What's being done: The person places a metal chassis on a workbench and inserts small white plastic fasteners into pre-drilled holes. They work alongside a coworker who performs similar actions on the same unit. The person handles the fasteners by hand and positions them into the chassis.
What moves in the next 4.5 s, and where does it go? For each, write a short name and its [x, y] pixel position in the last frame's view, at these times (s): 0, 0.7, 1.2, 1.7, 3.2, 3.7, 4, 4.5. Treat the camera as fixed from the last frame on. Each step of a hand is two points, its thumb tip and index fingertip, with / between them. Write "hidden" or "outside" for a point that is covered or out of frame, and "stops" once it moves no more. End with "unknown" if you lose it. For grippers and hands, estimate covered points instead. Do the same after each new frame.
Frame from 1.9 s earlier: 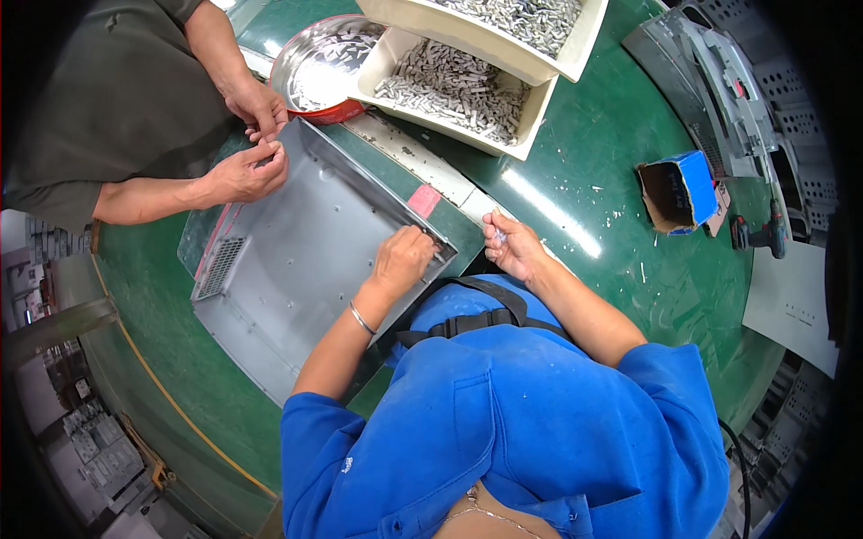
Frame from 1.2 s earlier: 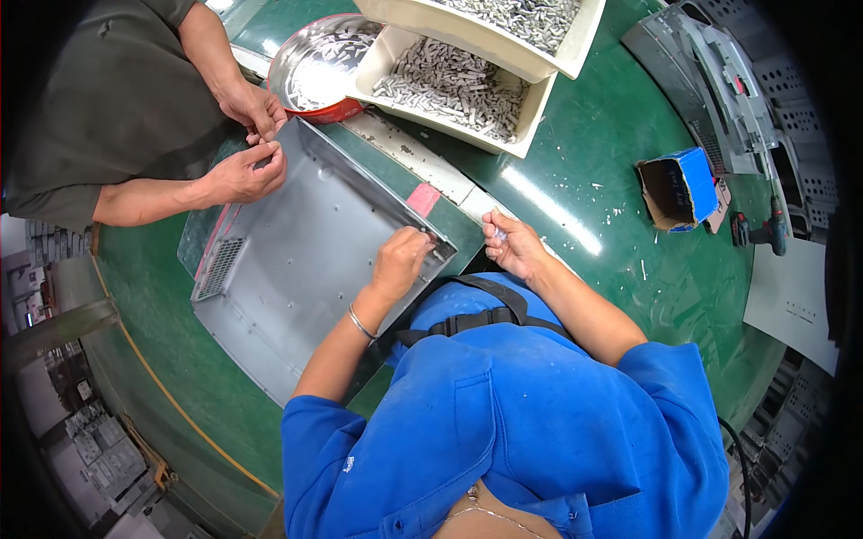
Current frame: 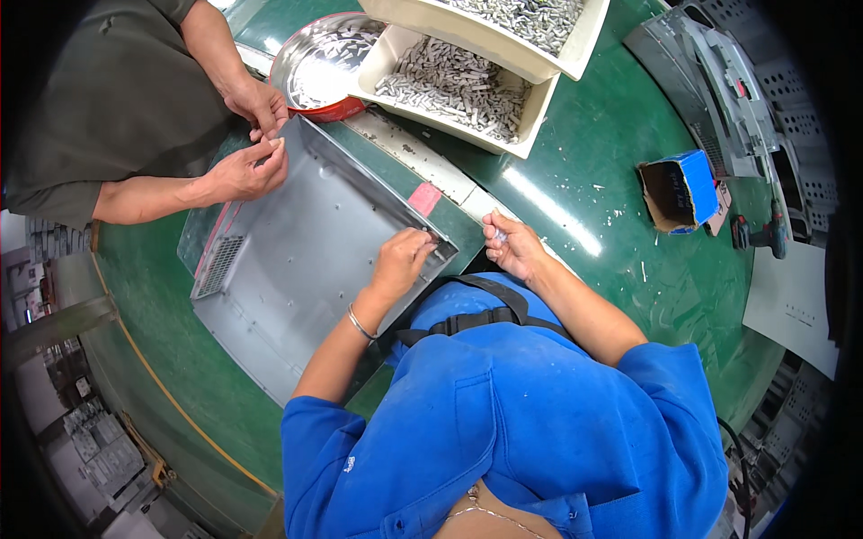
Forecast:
small white plastic fastener: hidden hidden hidden hidden [472, 219] [418, 225] [426, 238] [433, 244]
small white plastic fastener: hidden hidden hidden hidden hidden hidden [457, 202] [474, 209]
left hand: [431, 246]/[429, 242] [432, 248]/[430, 244] [432, 249]/[431, 242] [429, 250]/[431, 245] [424, 235]/[423, 226] [411, 225]/[414, 219] [427, 245]/[428, 242] [432, 249]/[432, 245]

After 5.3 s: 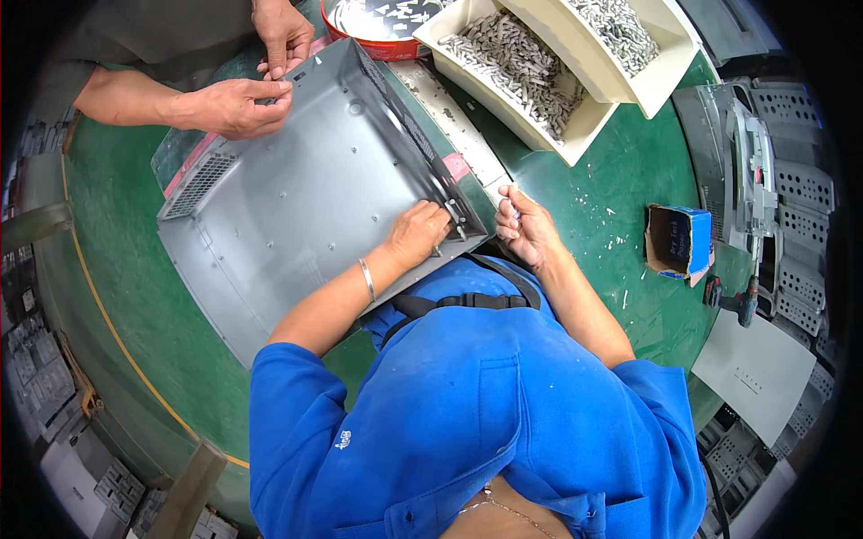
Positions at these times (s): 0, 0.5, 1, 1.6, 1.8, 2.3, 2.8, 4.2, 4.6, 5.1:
small white plastic fastener: [502, 197] [493, 196] [500, 184] [510, 168] [514, 176] [501, 189] [499, 199] [498, 190] [487, 196] [469, 199]
left hand: [445, 227]/[441, 223] [445, 228]/[445, 223] [434, 210]/[431, 207] [429, 220]/[431, 213] [430, 229]/[430, 224] [431, 234]/[431, 232] [432, 234]/[426, 231] [435, 233]/[432, 229] [432, 234]/[429, 231] [423, 207]/[419, 197]
right hand: [516, 184]/[502, 192] [507, 191]/[492, 191] [514, 188]/[506, 212] [510, 170]/[503, 193] [514, 176]/[507, 196] [511, 184]/[500, 201] [501, 203]/[492, 199] [502, 193]/[491, 205] [492, 196]/[475, 199] [471, 209]/[478, 212]

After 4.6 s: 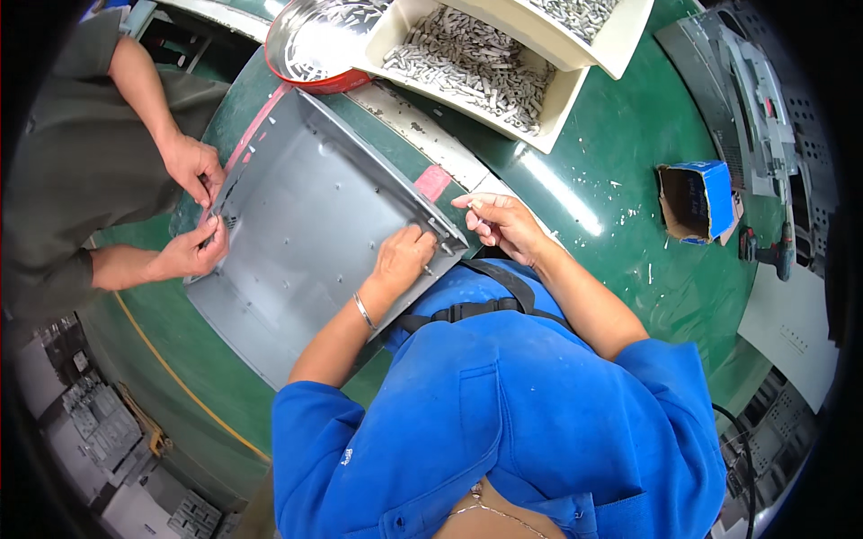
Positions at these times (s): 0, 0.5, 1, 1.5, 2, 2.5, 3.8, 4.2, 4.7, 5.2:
small white plastic fastener: [471, 203] [444, 217] [415, 228] [403, 213] [405, 212] [408, 211] [405, 208] hidden hidden hidden
small white plastic fastener: hidden hidden hidden hidden hidden hidden hidden [467, 201] [440, 202] [433, 236]
left hand: [431, 248]/[427, 246] [406, 231]/[402, 221] [383, 211]/[388, 215] [398, 211]/[399, 209] [400, 212]/[401, 209] [404, 210]/[405, 207] [398, 205]/[403, 209] [397, 202]/[411, 209] [443, 220]/[438, 205] [426, 238]/[425, 230]
right hand: [476, 202]/[460, 208] [446, 227]/[457, 225] [430, 237]/[433, 234] [451, 197]/[448, 211] [453, 191]/[450, 206] [451, 196]/[448, 207] [472, 194]/[461, 200] [465, 197]/[449, 201] [445, 199]/[445, 210] [461, 199]/[457, 210]

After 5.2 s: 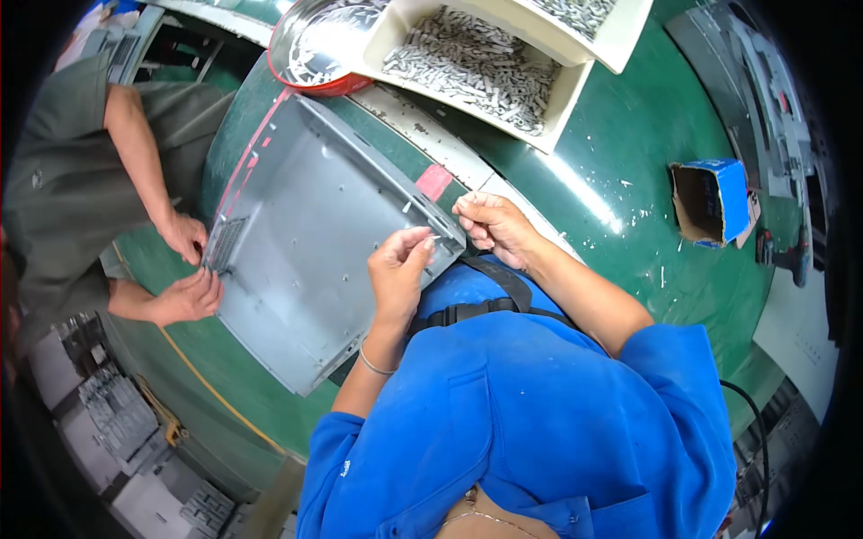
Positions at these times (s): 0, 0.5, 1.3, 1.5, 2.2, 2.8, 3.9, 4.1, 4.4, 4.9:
small white plastic fastener: [434, 237] [451, 235] [462, 230] [454, 240] [438, 246] [443, 245] hidden hidden hidden hidden
left hand: [427, 240]/[427, 231] [448, 238]/[449, 234] [455, 236]/[455, 235] [447, 244]/[443, 240] [432, 266]/[430, 265] [443, 264]/[436, 262] [457, 260]/[446, 258] [452, 263]/[441, 260] [418, 259]/[411, 244] [391, 262]/[394, 255]

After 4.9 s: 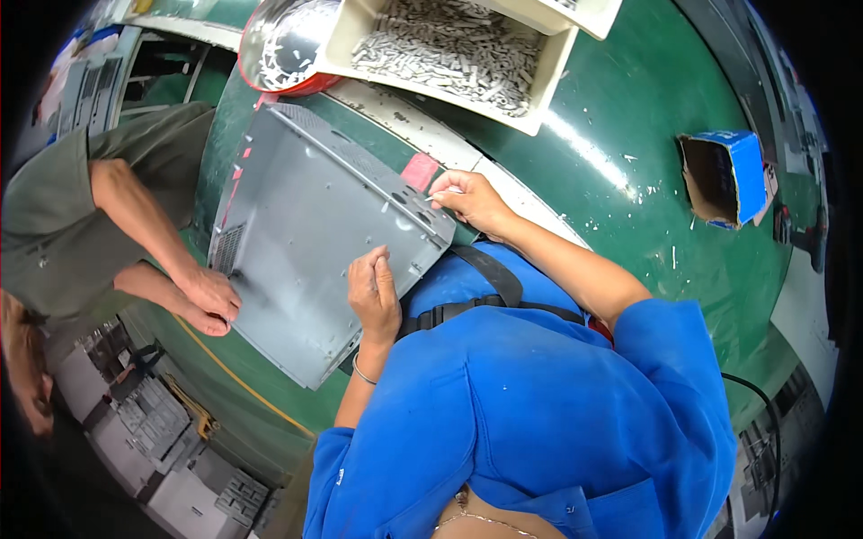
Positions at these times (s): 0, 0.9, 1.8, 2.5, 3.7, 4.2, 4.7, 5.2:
small white plastic fastener: [430, 198] [422, 202] [411, 191] [408, 194] [422, 200] stops
small white plastic fastener: hidden hidden hidden hidden hidden [463, 189] [459, 199] [445, 225]
right hand: [436, 197]/[432, 195] [423, 202]/[424, 200] [415, 195]/[441, 207] [413, 196]/[435, 213] [462, 199]/[441, 193] [462, 185]/[456, 185] [452, 201]/[446, 203] [448, 220]/[445, 216]

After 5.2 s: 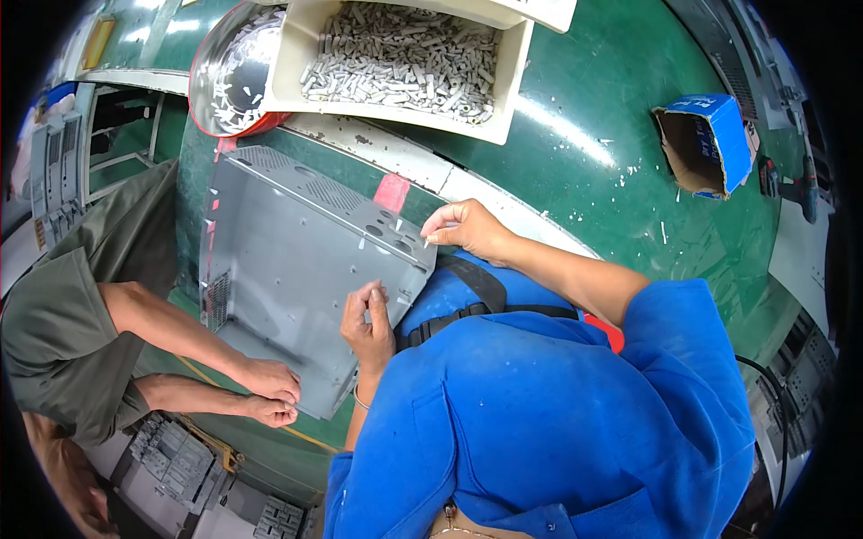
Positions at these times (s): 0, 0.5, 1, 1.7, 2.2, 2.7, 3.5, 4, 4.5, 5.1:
small white plastic fastener: hidden hidden hidden [407, 234] [358, 245] [281, 155] [286, 149] [276, 148] hidden hidden
small white plastic fastener: hidden hidden hidden hidden hidden hidden hidden [376, 237] [372, 275] [321, 218]
left hand: [374, 291]/[378, 285] [375, 289]/[379, 285] [381, 289]/[384, 283] [375, 284]/[368, 271] [341, 249]/[339, 239] [280, 158]/[280, 156] [284, 151]/[293, 154] [274, 152]/[296, 156] [373, 286]/[373, 268] [324, 223]/[323, 219]
right hand: [428, 237]/[425, 233] [420, 237]/[434, 241] [428, 230]/[444, 236] [411, 220]/[405, 233] [358, 240]/[376, 268] [382, 226]/[384, 242] [382, 224]/[382, 241] [381, 229]/[370, 234] [371, 269]/[376, 280] [366, 325]/[381, 320]

